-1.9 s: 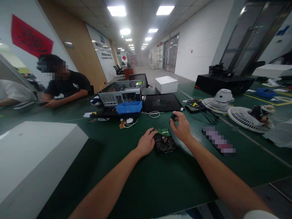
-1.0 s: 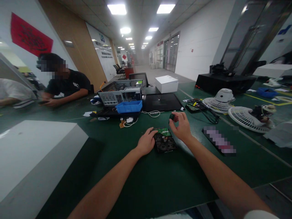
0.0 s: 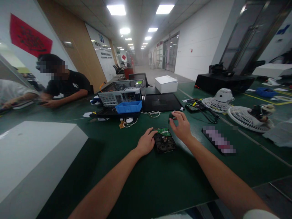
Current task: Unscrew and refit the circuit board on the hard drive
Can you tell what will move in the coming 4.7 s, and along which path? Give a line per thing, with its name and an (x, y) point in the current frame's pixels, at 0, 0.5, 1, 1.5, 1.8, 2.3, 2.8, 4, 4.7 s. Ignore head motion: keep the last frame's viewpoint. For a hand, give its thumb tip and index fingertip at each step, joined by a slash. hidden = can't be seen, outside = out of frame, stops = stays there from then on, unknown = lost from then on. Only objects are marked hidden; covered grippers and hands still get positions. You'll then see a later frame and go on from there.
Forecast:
screwdriver with dark green handle: (171, 117) (172, 118) (172, 119) (172, 118) (172, 119) (172, 119) (172, 119) (171, 124) (161, 135)
left hand: (153, 138)/(157, 131) (153, 138)/(157, 131) (153, 138)/(158, 131) (153, 138)/(157, 131) (153, 138)/(157, 131) (153, 138)/(157, 131) (153, 138)/(158, 131) (142, 132)/(142, 133) (156, 131)/(155, 134)
right hand: (171, 119)/(172, 113) (171, 119)/(172, 114) (171, 120)/(172, 115) (171, 120)/(173, 113) (169, 121)/(173, 113) (169, 121)/(172, 113) (170, 121)/(173, 112) (168, 123)/(168, 122) (158, 134)/(155, 133)

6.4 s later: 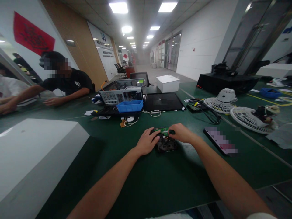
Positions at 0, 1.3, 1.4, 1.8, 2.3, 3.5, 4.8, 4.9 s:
screwdriver with dark green handle: (172, 132) (179, 117) (179, 116) (174, 117) (172, 119) (169, 119) stops
left hand: (158, 137)/(160, 131) (160, 150)/(161, 135) (161, 148)/(161, 135) (163, 144)/(160, 133) stops
right hand: (170, 134)/(169, 134) (176, 115)/(176, 115) (176, 114)/(176, 113) (171, 117)/(173, 114) (170, 119)/(171, 115) (169, 121)/(169, 113) stops

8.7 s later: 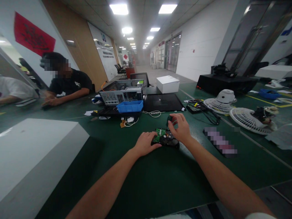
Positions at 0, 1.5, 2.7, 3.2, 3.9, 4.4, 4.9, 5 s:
left hand: (161, 145)/(157, 136) (161, 144)/(157, 136) (153, 136)/(156, 135) stops

